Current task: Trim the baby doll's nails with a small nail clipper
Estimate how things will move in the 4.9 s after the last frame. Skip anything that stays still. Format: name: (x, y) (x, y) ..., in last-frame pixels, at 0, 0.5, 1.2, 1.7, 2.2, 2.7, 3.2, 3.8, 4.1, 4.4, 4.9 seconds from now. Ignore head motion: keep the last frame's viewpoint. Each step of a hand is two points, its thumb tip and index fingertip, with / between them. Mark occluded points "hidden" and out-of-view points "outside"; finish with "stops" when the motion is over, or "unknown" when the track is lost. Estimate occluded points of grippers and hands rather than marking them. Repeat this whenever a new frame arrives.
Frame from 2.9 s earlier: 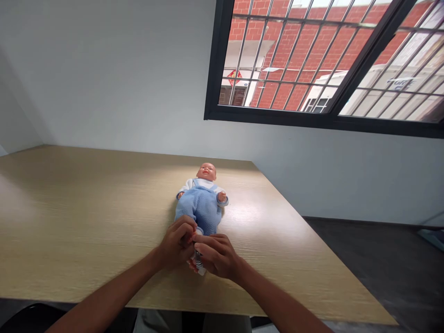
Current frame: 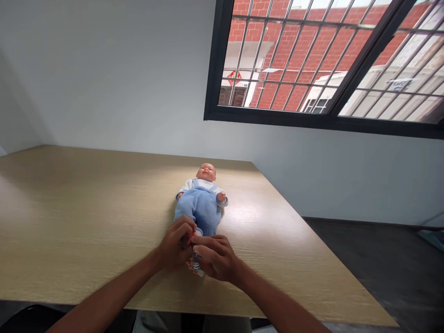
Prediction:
right hand: (200, 260)/(193, 251) (200, 262)/(195, 248) (200, 261)/(196, 246) (199, 261)/(196, 248) (199, 261)/(197, 248) (200, 261)/(196, 248) (196, 262)/(195, 248) (199, 260)/(197, 246) (201, 262)/(197, 248) (200, 262)/(199, 246) (202, 260)/(201, 244)

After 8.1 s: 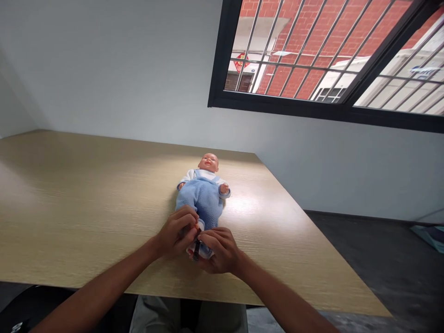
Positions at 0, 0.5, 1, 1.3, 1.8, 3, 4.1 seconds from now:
right hand: (197, 256)/(196, 240) (197, 255)/(197, 239) (201, 251)/(196, 239) (201, 252)/(196, 242) (200, 254)/(196, 245) (197, 255)/(192, 248) (197, 251)/(191, 250)

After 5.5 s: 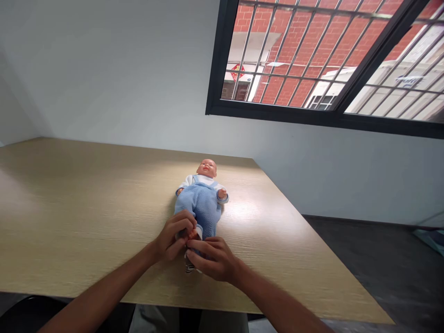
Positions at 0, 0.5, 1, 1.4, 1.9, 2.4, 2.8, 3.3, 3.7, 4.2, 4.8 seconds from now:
left hand: (189, 237)/(188, 238) (189, 237)/(189, 239) (190, 238)/(188, 239) (191, 244)/(187, 240) (192, 245)/(187, 239) (191, 245)/(186, 239) (193, 244)/(190, 238) (194, 255)/(198, 243) stops
right hand: (195, 258)/(188, 255) (193, 259)/(187, 253) (192, 261)/(189, 252) (191, 263)/(189, 255) (189, 265)/(190, 254) (190, 264)/(190, 255) (190, 266)/(190, 253) (190, 268)/(191, 254) (193, 270)/(192, 251) stops

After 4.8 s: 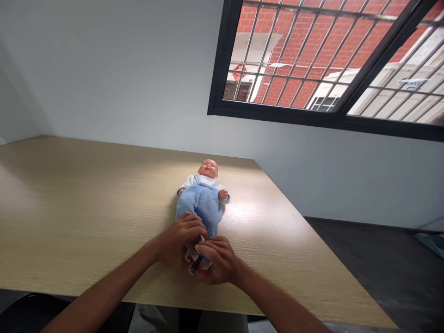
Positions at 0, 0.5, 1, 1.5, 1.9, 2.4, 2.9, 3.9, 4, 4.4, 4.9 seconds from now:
left hand: (198, 257)/(203, 244) (195, 261)/(204, 243) (198, 257)/(200, 245) (198, 254)/(204, 244) (197, 258)/(201, 246) (196, 257)/(192, 253) (193, 261)/(189, 254) (190, 259)/(196, 256) (191, 259)/(197, 256) (200, 256)/(198, 256) (206, 252)/(205, 244)
right hand: (196, 271)/(194, 250) (195, 270)/(193, 250) (195, 269)/(194, 250) (196, 268)/(193, 250) (196, 269)/(193, 250) (195, 268)/(194, 251) (196, 271)/(195, 250) (199, 270)/(196, 248) (199, 270)/(196, 248) (201, 269)/(199, 249) (206, 263)/(203, 247)

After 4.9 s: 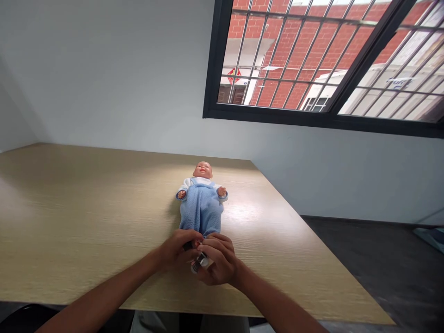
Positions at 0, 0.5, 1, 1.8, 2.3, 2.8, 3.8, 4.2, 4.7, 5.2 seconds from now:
small metal nail clipper: (198, 263) (195, 264) (191, 264) (191, 267) stops
right hand: (202, 265)/(198, 249) (197, 267)/(196, 251) (193, 266)/(190, 251) (194, 269)/(188, 254) (193, 275)/(188, 255) stops

